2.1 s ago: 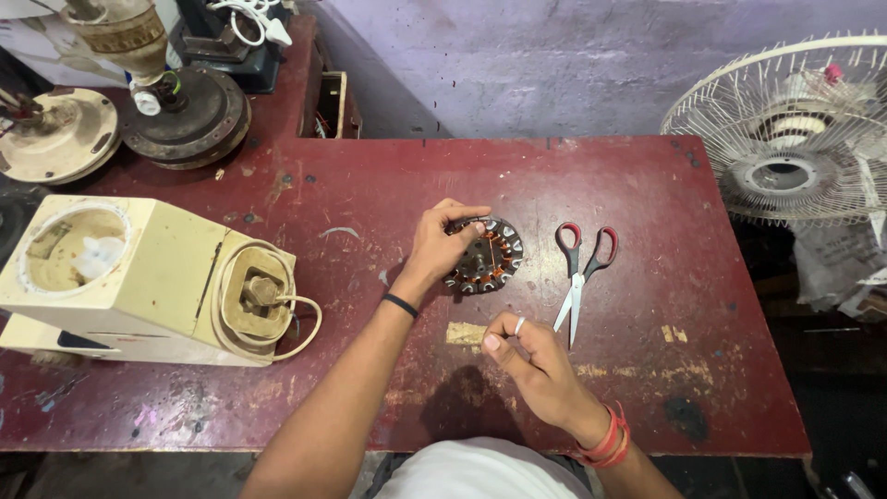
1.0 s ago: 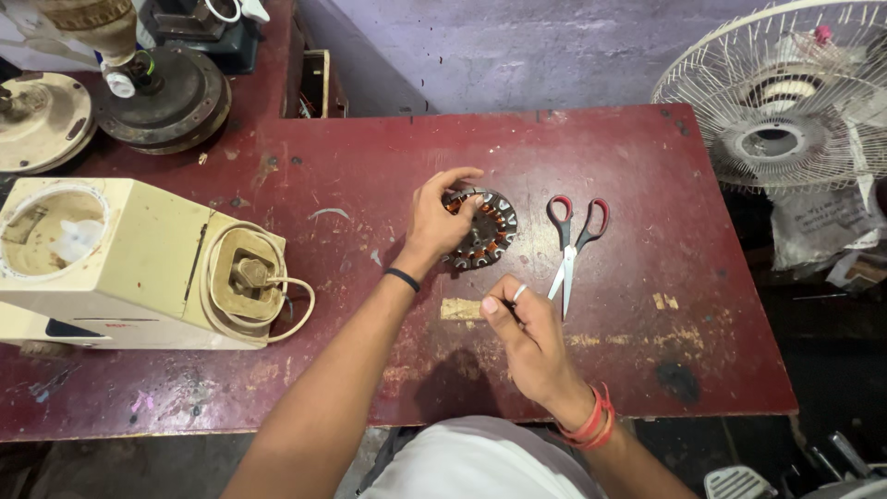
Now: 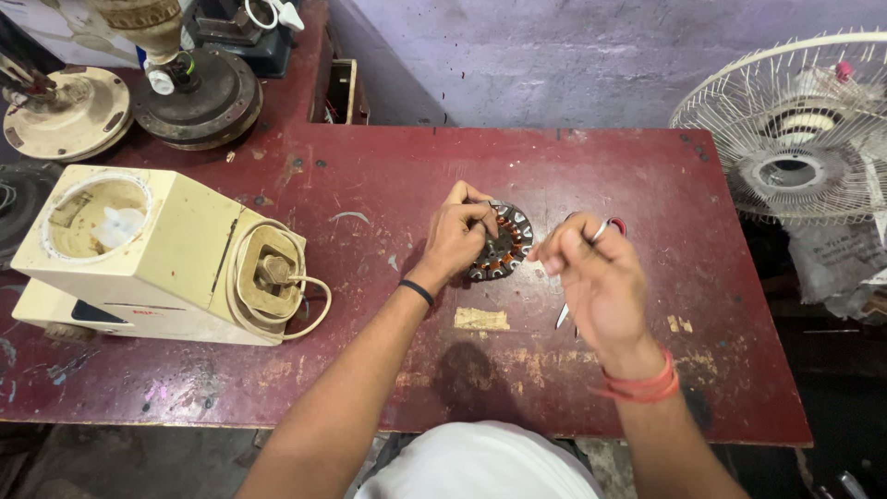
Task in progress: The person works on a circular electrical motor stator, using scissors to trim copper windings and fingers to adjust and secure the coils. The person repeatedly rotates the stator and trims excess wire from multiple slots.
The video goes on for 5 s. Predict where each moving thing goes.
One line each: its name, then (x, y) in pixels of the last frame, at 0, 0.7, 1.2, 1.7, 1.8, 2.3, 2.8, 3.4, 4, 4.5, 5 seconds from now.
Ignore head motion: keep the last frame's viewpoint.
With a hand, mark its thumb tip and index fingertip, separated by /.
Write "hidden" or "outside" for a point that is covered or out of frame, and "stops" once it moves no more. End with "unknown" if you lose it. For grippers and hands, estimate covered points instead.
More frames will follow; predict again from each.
thin copper wire strand: (518, 251) (524, 184) (520, 188) (516, 192) (517, 192) (525, 197) (525, 205) (516, 213) (510, 213) (507, 215) (510, 224)
left hand: (475, 228)/(492, 231) (505, 241)/(509, 198) (500, 218)/(499, 194) (480, 199)/(470, 197) (482, 199)/(472, 201) (490, 204)/(492, 197) (482, 216)/(492, 200) (467, 209)/(487, 203) (470, 216)/(492, 204) (466, 220)/(478, 207) (461, 206)/(482, 205)
right hand: (572, 233)/(560, 251) (572, 163)/(559, 157) (569, 164)/(557, 155) (570, 179)/(560, 170) (573, 181)/(563, 172) (578, 189)/(571, 182) (562, 211)/(557, 199) (544, 226)/(535, 215) (536, 223)/(527, 214) (529, 223)/(520, 214) (530, 229)/(522, 222)

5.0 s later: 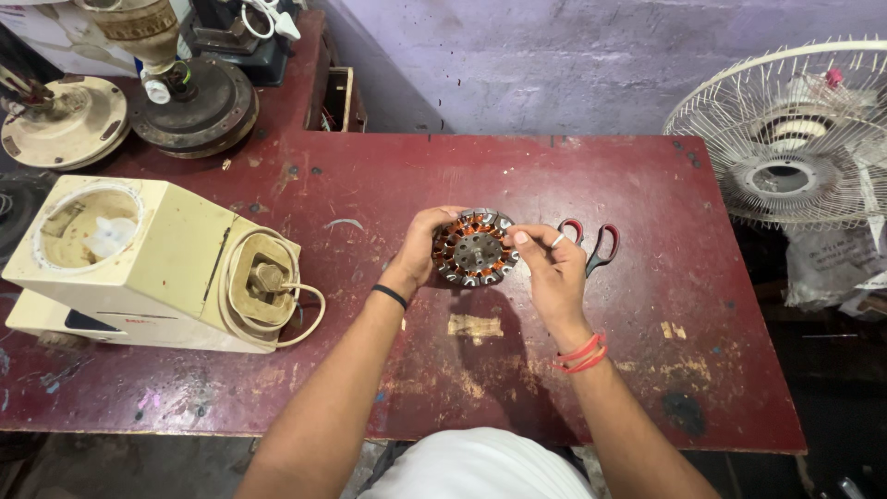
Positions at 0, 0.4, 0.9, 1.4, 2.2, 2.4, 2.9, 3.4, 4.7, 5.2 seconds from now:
thin copper wire strand: (499, 231) (499, 232) (498, 241) (500, 245) (502, 247) (496, 247) (484, 255) (483, 256) (487, 225) (487, 223)
left hand: (451, 214)/(472, 212) (474, 216)/(477, 202) (479, 215)/(479, 203) (481, 223)/(482, 205) (481, 222)/(484, 207) (482, 220)/(482, 205) (478, 222)/(483, 207) stops
right hand: (519, 237)/(511, 229) (521, 236)/(511, 230) (530, 240)/(522, 252) (527, 248)/(518, 257) (531, 255)/(522, 263) (520, 255)/(509, 260) (492, 268)/(487, 275) (498, 267)/(490, 269) (497, 238)/(496, 232) (496, 238)/(495, 231)

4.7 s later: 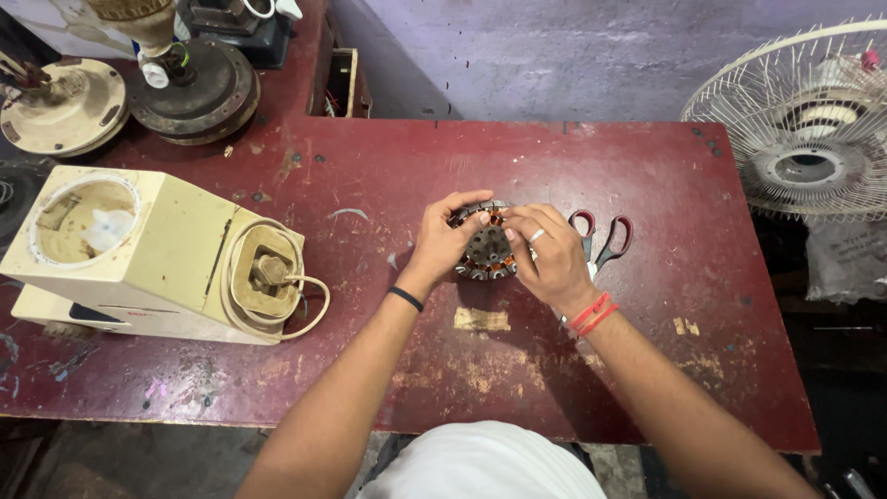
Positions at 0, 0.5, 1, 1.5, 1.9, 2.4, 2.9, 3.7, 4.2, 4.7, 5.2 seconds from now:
thin copper wire strand: (499, 216) (499, 213) (501, 212) (500, 214) (501, 212) (499, 213) (504, 268) (499, 298) (515, 206) (518, 209) (510, 226)
left hand: (487, 217)/(491, 196) (484, 212)/(490, 195) (483, 210)/(491, 196) (483, 211)/(489, 204) (483, 208)/(486, 205) (488, 214)/(486, 207) (498, 214)/(492, 206) (486, 229)/(507, 217) (496, 226)/(498, 217) (494, 213)/(487, 194) (496, 216)/(491, 198)
right hand: (509, 230)/(508, 223) (508, 229)/(507, 222) (508, 230)/(507, 225) (508, 232)/(507, 229) (506, 234)/(507, 229) (506, 230)/(506, 228) (512, 299)/(508, 302) (496, 348)/(499, 346) (572, 211)/(559, 211) (552, 217)/(540, 217) (533, 242)/(522, 242)

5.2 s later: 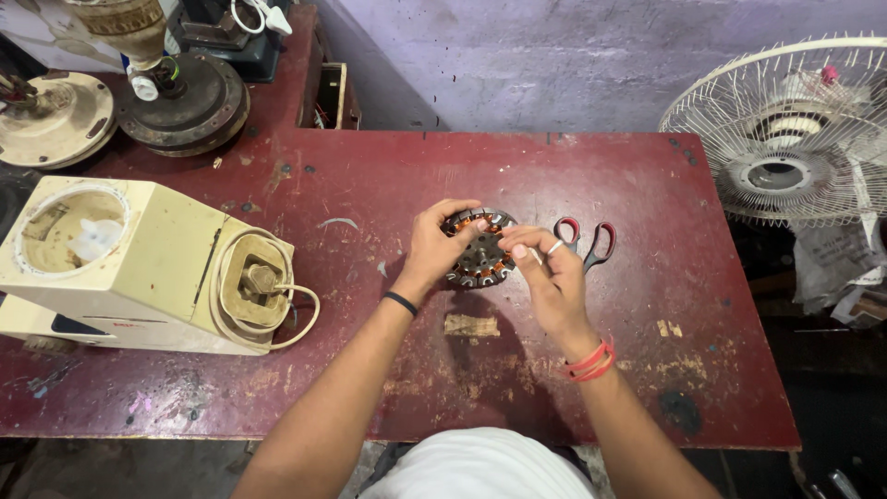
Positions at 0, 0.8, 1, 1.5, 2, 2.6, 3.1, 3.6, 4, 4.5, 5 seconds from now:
thin copper wire strand: (496, 233) (490, 260) (496, 255) (488, 264) (483, 268) (479, 284) (493, 263) (493, 216) (489, 209) (486, 211) (486, 218)
left hand: (482, 224)/(478, 207) (461, 220)/(475, 207) (486, 224)/(485, 204) (483, 223)/(485, 205) (481, 224)/(484, 207) (466, 229)/(489, 228) (463, 238)/(483, 240) (483, 244)/(481, 235) (478, 249)/(479, 239) (457, 219)/(462, 209) (463, 224)/(472, 208)
right hand: (519, 248)/(508, 248) (503, 277)/(495, 280) (503, 279)/(495, 284) (491, 286)/(488, 296) (481, 290)/(480, 302) (468, 321)/(476, 326) (533, 264)/(519, 269) (542, 206)/(529, 211) (540, 197)/(527, 200) (535, 211)/(521, 213) (519, 227)/(507, 228)

